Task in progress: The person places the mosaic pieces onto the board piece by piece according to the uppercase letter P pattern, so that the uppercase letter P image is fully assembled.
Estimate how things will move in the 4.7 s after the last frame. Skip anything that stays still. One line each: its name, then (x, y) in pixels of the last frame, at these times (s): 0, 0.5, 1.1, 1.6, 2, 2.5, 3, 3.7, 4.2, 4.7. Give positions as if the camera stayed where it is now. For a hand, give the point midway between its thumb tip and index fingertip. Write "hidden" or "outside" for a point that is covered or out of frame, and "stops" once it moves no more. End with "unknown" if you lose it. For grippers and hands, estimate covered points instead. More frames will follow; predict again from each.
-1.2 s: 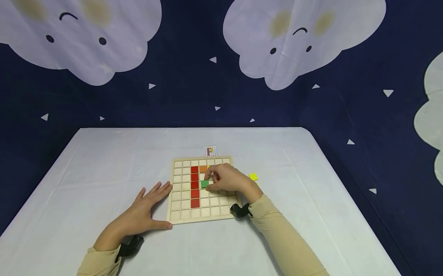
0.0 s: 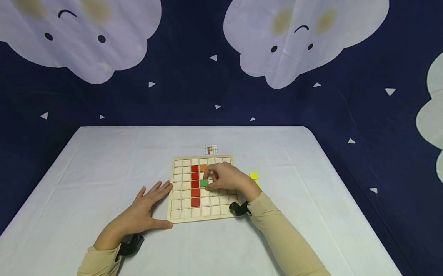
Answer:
right hand: (206, 186) (205, 186) (205, 186) (215, 180) (233, 174) (251, 175) (259, 186) (260, 189) (259, 188) (256, 189)

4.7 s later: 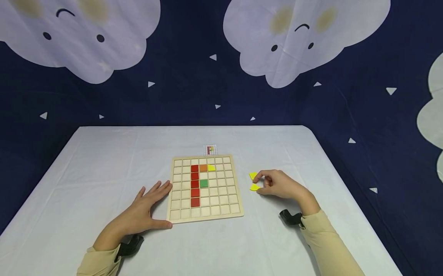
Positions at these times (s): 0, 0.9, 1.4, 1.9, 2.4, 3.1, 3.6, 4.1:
yellow quarter-circle mosaic tile: (255, 187) (253, 188) (252, 188) (250, 188) (237, 182) (218, 181) (213, 182) (212, 182)
right hand: (256, 189) (253, 191) (252, 191) (250, 190) (238, 184) (218, 184) (214, 184) (212, 184)

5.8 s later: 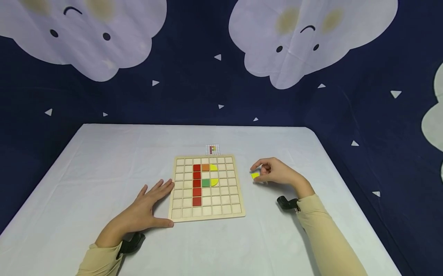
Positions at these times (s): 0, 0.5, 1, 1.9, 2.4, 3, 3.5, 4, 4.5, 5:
yellow square mosaic tile: (255, 176) (256, 177) (256, 176) (256, 177) (250, 173) (228, 173) (218, 174) (215, 174) stops
right hand: (253, 177) (257, 178) (256, 179) (256, 180) (249, 176) (229, 175) (218, 175) (214, 176) (214, 175) (218, 174)

